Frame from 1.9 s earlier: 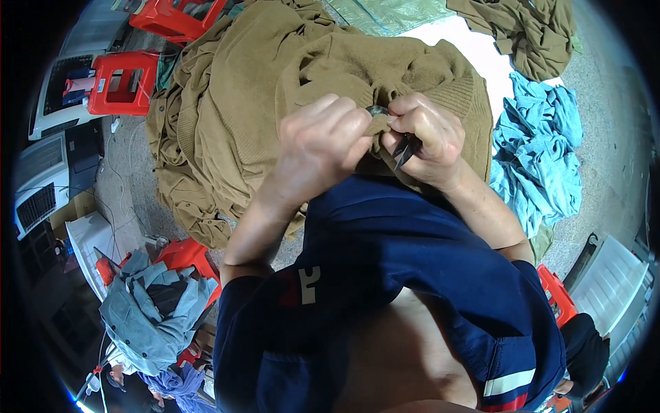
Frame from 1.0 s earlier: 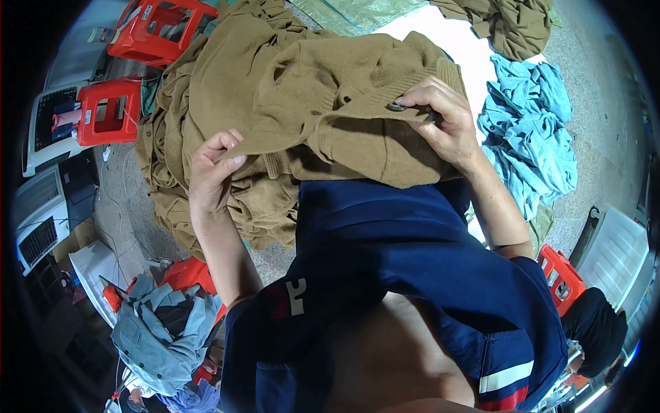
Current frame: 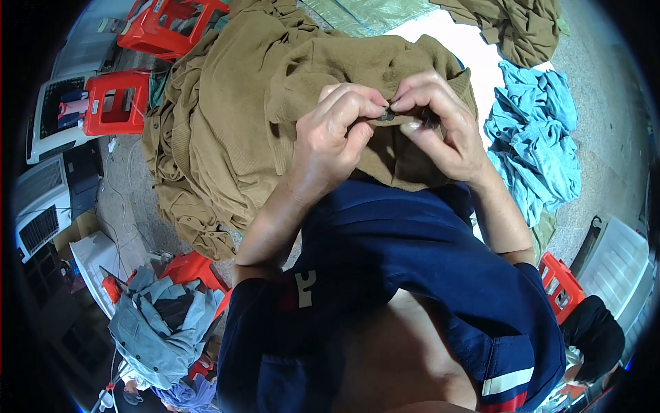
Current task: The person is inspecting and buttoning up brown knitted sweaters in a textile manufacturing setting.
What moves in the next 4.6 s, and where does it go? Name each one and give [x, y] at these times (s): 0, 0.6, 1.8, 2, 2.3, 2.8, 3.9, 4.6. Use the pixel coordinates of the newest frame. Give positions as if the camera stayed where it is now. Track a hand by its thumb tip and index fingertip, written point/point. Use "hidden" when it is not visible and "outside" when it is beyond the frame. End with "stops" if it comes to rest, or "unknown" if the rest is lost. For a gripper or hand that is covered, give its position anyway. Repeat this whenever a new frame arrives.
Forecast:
brown knitted cardigan: [371, 93] [377, 94] [373, 92] [374, 93] [371, 95] [374, 96] [371, 97] [367, 116]
black thread snips: [431, 122] [419, 120] [435, 142] [432, 141] [432, 134] [435, 128] [433, 131] [488, 92]
left hand: [368, 121]/[376, 112] [373, 121]/[378, 122] [375, 138]/[371, 137] [376, 138]/[372, 138] [382, 137]/[382, 129] [389, 139]/[396, 128] [392, 138]/[398, 128] [311, 139]/[307, 131]
right hand: [415, 126]/[405, 105] [408, 129]/[419, 115] [416, 134]/[418, 122] [416, 135]/[412, 119] [411, 137]/[413, 119] [429, 130]/[431, 116] [416, 150]/[420, 119] [466, 85]/[467, 77]

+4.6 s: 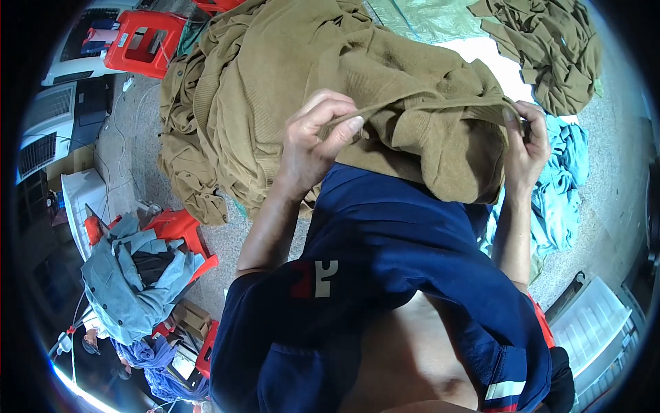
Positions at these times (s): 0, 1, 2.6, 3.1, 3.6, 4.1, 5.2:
brown knitted cardigan: [412, 119] [426, 110] [454, 88] [510, 115] [432, 113] hidden [532, 6]
brown knitted cardigan: [268, 88] [268, 88] [268, 88] [268, 88] [268, 88] [268, 88] [270, 105]
black thread snips: [525, 129] hidden [460, 136] [421, 123] hidden hidden hidden
left hand: [353, 125]/[351, 115] [374, 57]/[381, 50] [409, 131]/[420, 107] [387, 134]/[377, 124] [321, 100]/[319, 101] [284, 126]/[273, 117] [394, 103]/[408, 86]
right hand: [506, 117]/[510, 110] [514, 70]/[520, 60] [422, 126]/[442, 119] [393, 128]/[410, 115] [419, 100]/[417, 91] [614, 131]/[609, 122] [429, 46]/[424, 45]

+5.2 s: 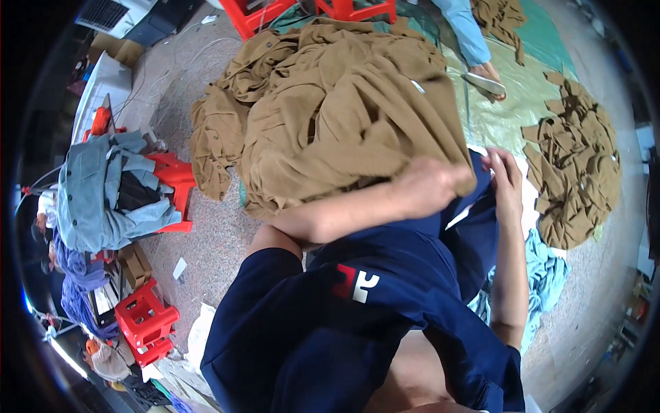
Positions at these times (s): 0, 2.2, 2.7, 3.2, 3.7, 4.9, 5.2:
brown knitted cardigan: [361, 129] hidden [417, 168] [445, 193] [436, 207] [464, 197] [458, 203]
black thread snips: hidden hidden hidden hidden hidden [491, 287] [473, 297]

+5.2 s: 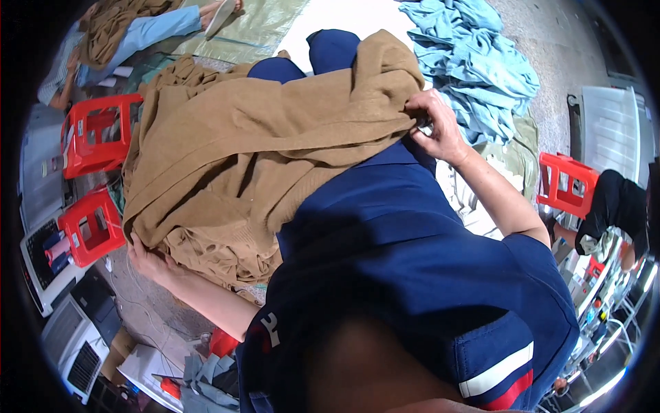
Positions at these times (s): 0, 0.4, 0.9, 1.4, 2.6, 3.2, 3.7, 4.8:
brown knitted cardigan: [273, 139] [286, 137] [294, 137] [272, 141] [256, 146] [235, 155] [261, 134] [274, 133]
black thread snips: [424, 126] [443, 128] [446, 139] hidden [283, 116] [332, 125] [327, 159] [309, 122]
left hand: [131, 235]/[131, 229] [149, 256]/[148, 251] [132, 255]/[128, 251] [148, 248]/[153, 236] [248, 153]/[250, 147] [195, 139]/[198, 126] [266, 134]/[269, 125] [283, 144]/[266, 129]
right hand: [416, 128]/[409, 106] [430, 127]/[436, 118] [440, 137]/[440, 124] [426, 115]/[423, 110] [284, 131]/[258, 121] [298, 94]/[271, 100] [295, 143]/[283, 141] [292, 135]/[281, 121]

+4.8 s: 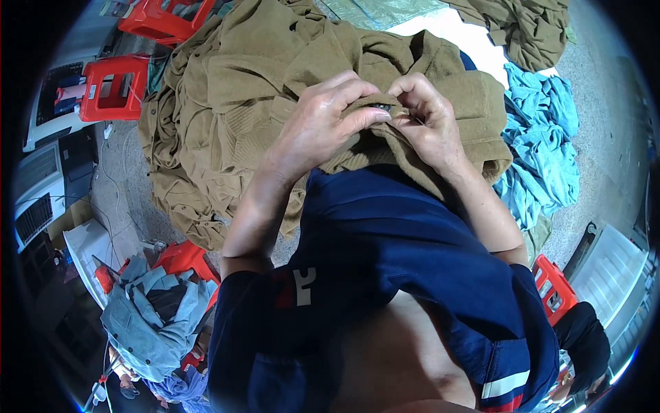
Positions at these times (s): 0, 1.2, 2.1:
black thread snips: [410, 116] [433, 132] [396, 147]
left hand: [382, 119]/[374, 95] [300, 133]/[289, 128] [355, 108]/[359, 101]
right hand: [387, 115]/[389, 98] [429, 135]/[428, 121] [372, 130]/[372, 123]

